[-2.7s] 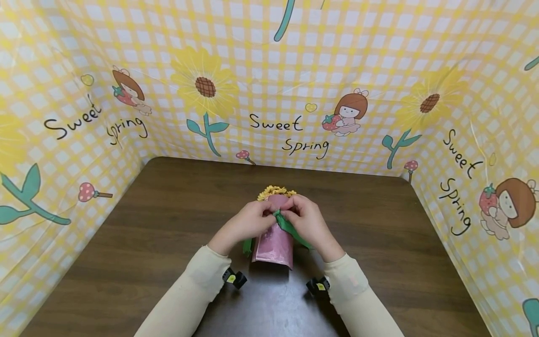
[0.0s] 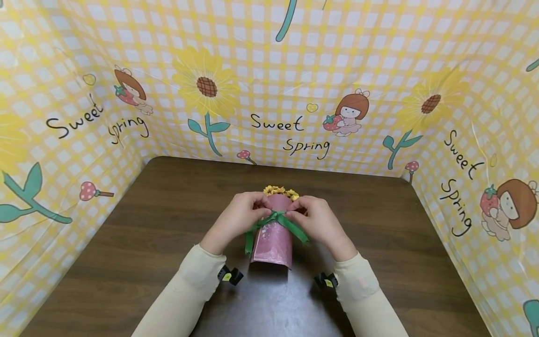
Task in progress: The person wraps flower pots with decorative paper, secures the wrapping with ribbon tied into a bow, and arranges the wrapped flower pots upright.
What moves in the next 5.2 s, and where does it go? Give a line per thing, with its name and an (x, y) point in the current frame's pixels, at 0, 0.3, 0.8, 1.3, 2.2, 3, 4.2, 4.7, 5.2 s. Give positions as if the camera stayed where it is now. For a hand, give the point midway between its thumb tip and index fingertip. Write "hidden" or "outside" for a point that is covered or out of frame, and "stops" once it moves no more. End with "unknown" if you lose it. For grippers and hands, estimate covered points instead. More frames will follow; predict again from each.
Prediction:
left hand: (262, 210) (260, 210) (258, 211) (255, 211) (252, 213) stops
right hand: (278, 214) (279, 214) (281, 216) (283, 218) (288, 220) (296, 220) (296, 216) (297, 217) (300, 221)

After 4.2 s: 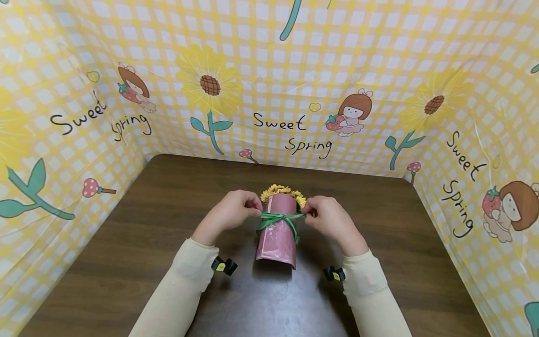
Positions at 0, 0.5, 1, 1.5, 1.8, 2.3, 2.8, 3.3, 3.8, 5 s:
yellow flower pot wrapped in pink paper: (279, 229) (279, 229) (279, 229) (279, 229) (279, 229) (279, 229) (279, 229) (279, 230) (279, 229) (286, 205)
left hand: (252, 212) (252, 212) (253, 212) (253, 210) (255, 212) (253, 206) (252, 215) (258, 217) (256, 220) (266, 201)
right hand: (297, 215) (299, 216) (301, 220) (301, 221) (302, 220) (299, 217) (294, 224) (285, 225) (283, 224) (286, 204)

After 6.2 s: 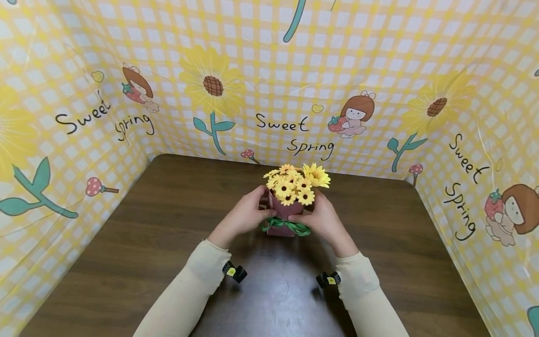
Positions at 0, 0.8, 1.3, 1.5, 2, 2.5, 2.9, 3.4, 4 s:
yellow flower pot wrapped in pink paper: (288, 204) (289, 209) (288, 213) (287, 214) (283, 219) (285, 219) (285, 219) (288, 216) hidden
green ribbon: (286, 225) (286, 231) (284, 234) (284, 236) (280, 242) (281, 243) (282, 242) (284, 238) hidden
left hand: (267, 200) (269, 204) (268, 207) (268, 209) (266, 217) (268, 219) (269, 219) (271, 215) unknown
right hand: (285, 201) (285, 205) (281, 211) (280, 213) (276, 220) (277, 220) (278, 220) (281, 215) unknown

